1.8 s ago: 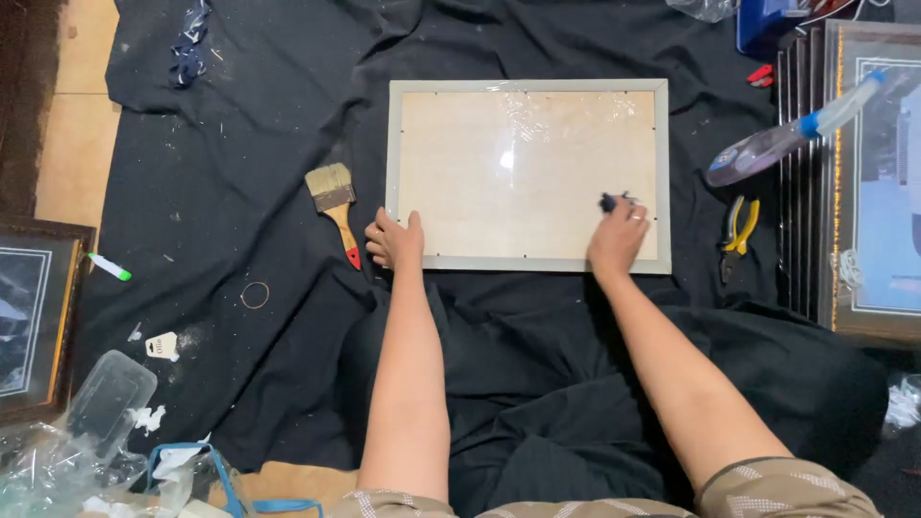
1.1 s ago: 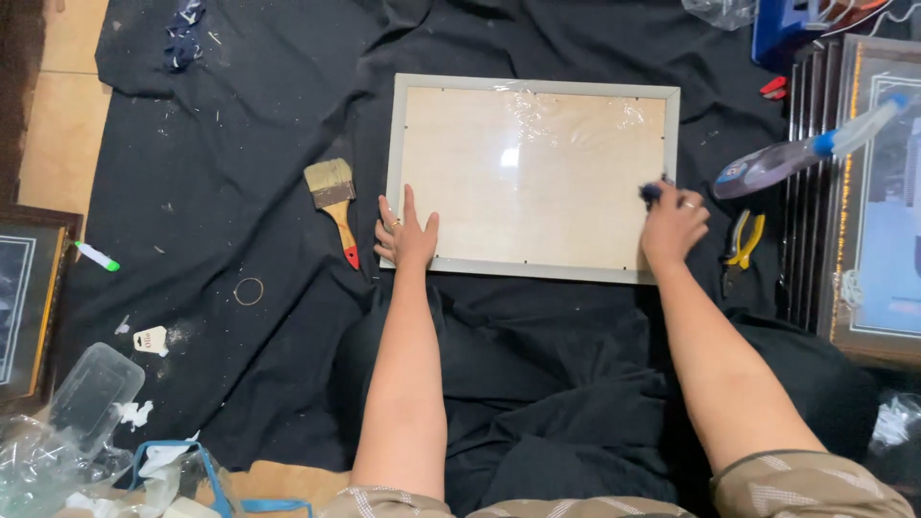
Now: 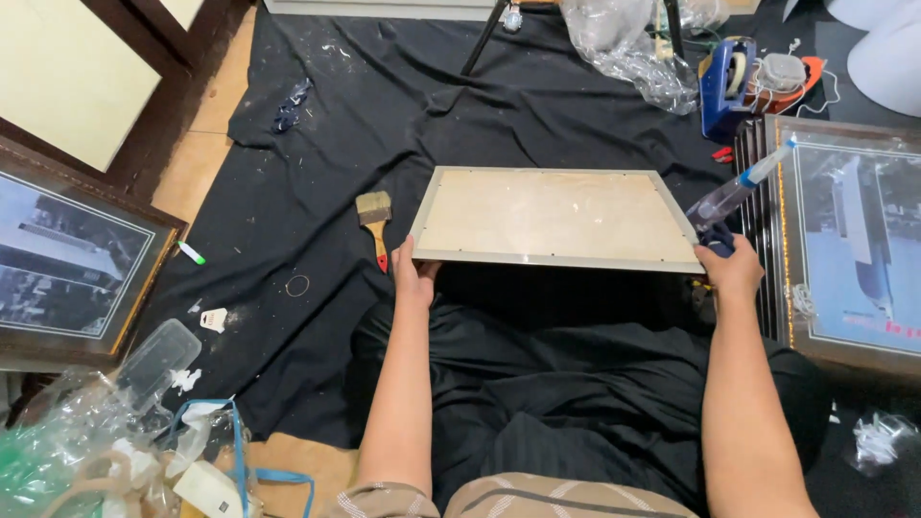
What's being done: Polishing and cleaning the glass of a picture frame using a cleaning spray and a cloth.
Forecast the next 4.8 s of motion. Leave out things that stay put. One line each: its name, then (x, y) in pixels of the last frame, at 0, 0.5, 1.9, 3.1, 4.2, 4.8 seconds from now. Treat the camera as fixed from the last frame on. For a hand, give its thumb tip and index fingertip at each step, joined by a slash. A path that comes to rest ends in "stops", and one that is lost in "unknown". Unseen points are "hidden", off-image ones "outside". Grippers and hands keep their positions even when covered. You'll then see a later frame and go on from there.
dark blue wiping cloth: (717, 239) (715, 252) (453, 241) (574, 263) (594, 268) (489, 243)
left hand: (406, 240)/(412, 240) (473, 247)/(514, 262) (441, 254)/(501, 251) (452, 252)/(498, 251) (488, 249)/(492, 251) (455, 251)/(494, 250)
right hand: (698, 252)/(722, 243) (704, 268)/(725, 253) (459, 250)/(447, 237) (588, 276)/(569, 258) (604, 283)/(593, 262) (497, 256)/(484, 239)

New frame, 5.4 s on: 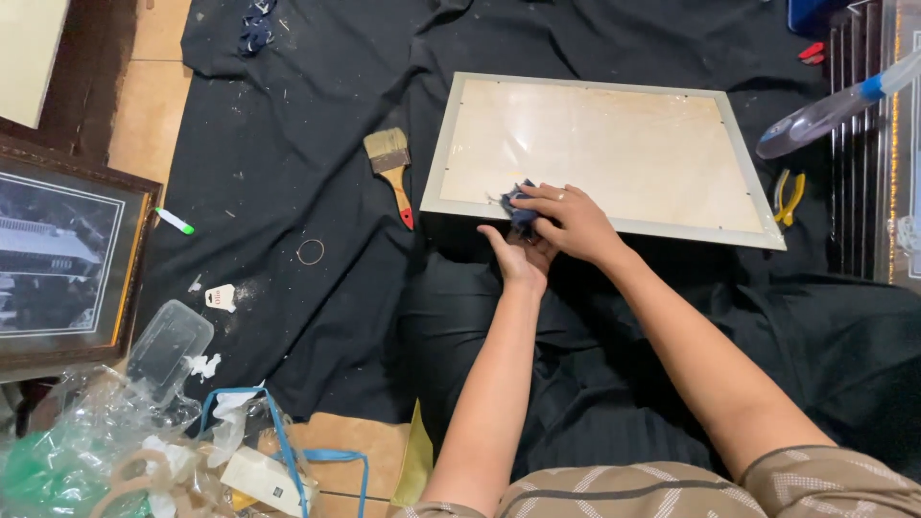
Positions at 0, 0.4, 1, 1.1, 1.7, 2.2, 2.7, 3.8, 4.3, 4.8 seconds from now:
picture frame with beige backing: (596, 157) (607, 155) (599, 152) (602, 149) (602, 152) (592, 149) (585, 157) (565, 167) (552, 173) (578, 175)
dark blue wiping cloth: (520, 206) (440, 197) (718, 221) (691, 219) (447, 196) (563, 212) (639, 231) (622, 246) (629, 237) (737, 187)
left hand: (479, 227)/(522, 211) (474, 221)/(519, 207) (479, 209)/(527, 208) (478, 211)/(526, 208) (466, 214)/(510, 210) (469, 207)/(514, 210) (485, 205)/(500, 214) (573, 219)/(601, 220) (594, 236)/(574, 220) (615, 256)/(600, 233)
right hand: (539, 222)/(514, 204) (453, 209)/(432, 191) (727, 230)/(726, 206) (697, 227)/(693, 204) (457, 204)/(441, 183) (608, 234)/(596, 204) (683, 249)/(690, 207) (667, 250)/(654, 234) (665, 258)/(651, 241) (767, 192)/(740, 216)

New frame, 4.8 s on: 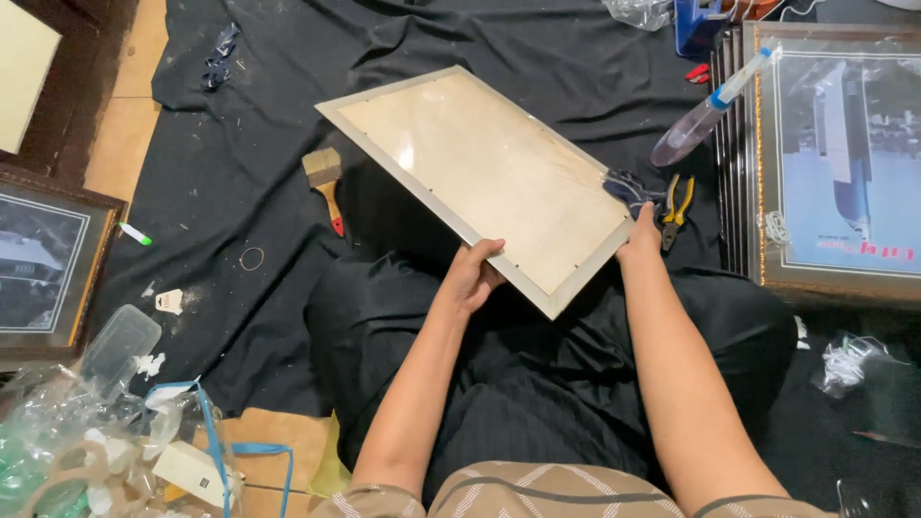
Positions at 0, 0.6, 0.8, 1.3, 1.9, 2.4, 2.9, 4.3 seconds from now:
picture frame with beige backing: (479, 180) (500, 142) (496, 141) (496, 143) (494, 141) (497, 141) (503, 141) (494, 142)
dark blue wiping cloth: (630, 191) (627, 172) (617, 167) (622, 170) (576, 191) (622, 164) (463, 240) (632, 169)
left hand: (498, 245)/(492, 228) (447, 196)/(452, 191) (429, 186)/(439, 193) (435, 225)/(459, 218) (439, 221)/(468, 214) (434, 222)/(468, 215) (436, 235)/(467, 230) (431, 223)/(466, 217)
right hand: (652, 193)/(639, 218) (616, 179)/(624, 179) (610, 175)/(622, 176) (633, 184)/(662, 182) (578, 197)/(582, 182) (625, 178)/(630, 157) (457, 266)/(443, 249) (632, 181)/(636, 165)

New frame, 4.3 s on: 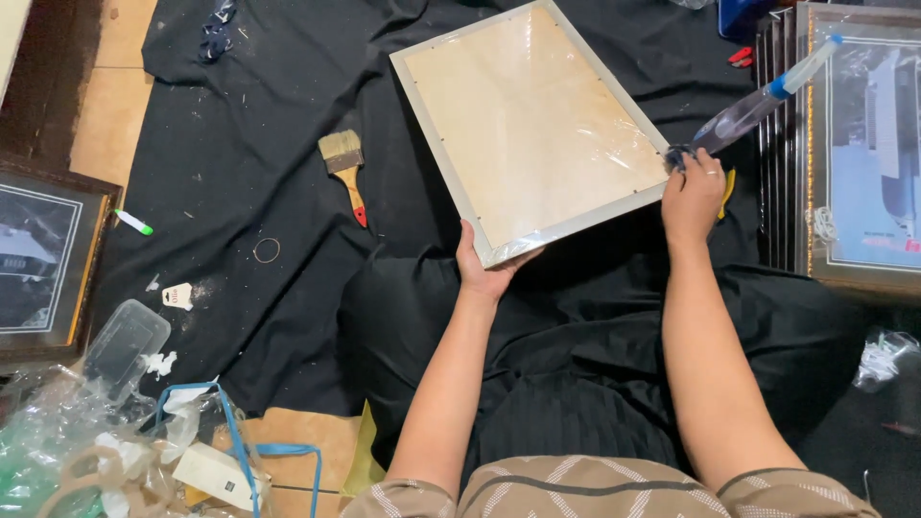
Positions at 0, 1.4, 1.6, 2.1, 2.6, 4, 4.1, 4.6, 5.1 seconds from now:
picture frame with beige backing: (532, 127) (526, 131) (510, 134) (452, 174) (475, 209) (534, 137) stops
dark blue wiping cloth: (678, 158) (669, 211) (651, 220) (577, 294) (586, 257) (668, 191) (685, 173) (592, 160) (661, 144)
left hand: (462, 213)/(498, 207) (412, 241)/(471, 211) (399, 258)/(449, 217) (497, 261)/(487, 247) (460, 314)/(457, 289) (429, 207)/(452, 202) (431, 209)/(453, 202) (423, 202)/(444, 203) (421, 202)/(441, 200)
right hand: (677, 171)/(682, 154) (672, 160)/(672, 161) (651, 170)/(648, 174) (549, 265)/(545, 268) (610, 173)/(579, 192) (739, 101)/(716, 116) (766, 69)/(736, 88) (601, 168)/(603, 154) (672, 154)/(670, 139)

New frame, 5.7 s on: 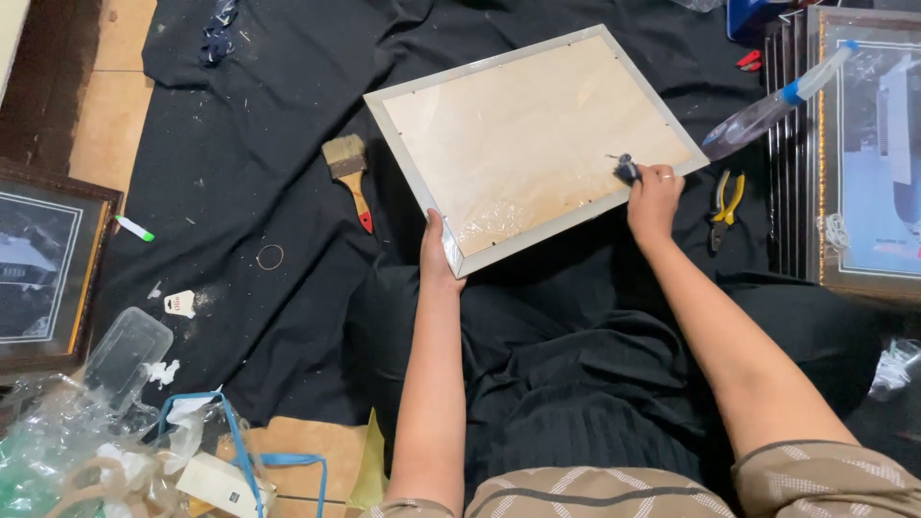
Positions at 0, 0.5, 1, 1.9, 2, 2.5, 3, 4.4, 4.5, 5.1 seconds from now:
dark blue wiping cloth: (626, 170) (475, 238) (454, 234) (609, 183) (631, 169) (668, 154) (687, 144) (566, 175) (590, 170) (613, 164)
right hand: (636, 181)/(636, 170) (495, 250)/(475, 228) (470, 246)/(450, 228) (621, 192)/(602, 184) (644, 176)/(628, 167) (672, 161)/(666, 154) (731, 91)/(710, 61) (589, 193)/(576, 167) (616, 180)/(602, 153) (629, 186)/(630, 165)

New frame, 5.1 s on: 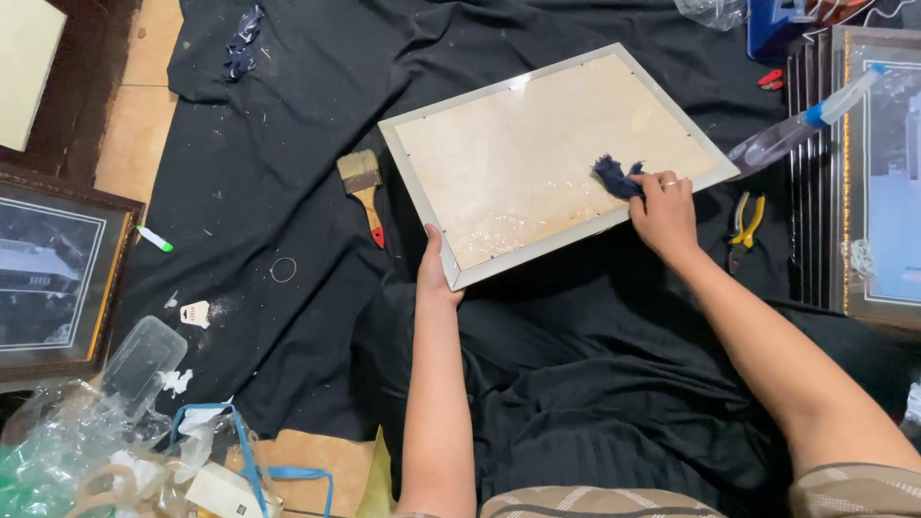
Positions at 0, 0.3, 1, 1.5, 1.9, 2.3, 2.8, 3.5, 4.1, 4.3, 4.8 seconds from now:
picture frame with beige backing: (550, 160) (552, 158) (556, 159) (551, 173) (546, 171) (536, 175) (523, 179) (556, 149) (560, 154) (551, 160) (547, 161)
dark blue wiping cloth: (617, 177) (724, 132) (615, 179) (595, 221) (561, 213) (538, 227) (676, 218) (683, 224) (644, 239) (635, 250) (662, 268)
left hand: (428, 220)/(453, 219) (427, 227)/(460, 220) (423, 221)/(450, 218) (385, 180)/(410, 192) (346, 209)/(388, 184) (498, 236)/(556, 232) (558, 223)/(546, 226) (529, 197)/(521, 195) (493, 203)/(495, 211) (497, 236)/(514, 248) (494, 258)/(551, 284)
right hand: (634, 199)/(635, 179) (745, 150)/(745, 133) (642, 188)/(628, 172) (613, 237)/(611, 230) (580, 239)/(576, 217) (554, 261)/(558, 235) (689, 177)/(671, 196) (701, 161)/(670, 168) (669, 177)/(661, 178) (653, 188)/(653, 193) (644, 236)/(651, 244)

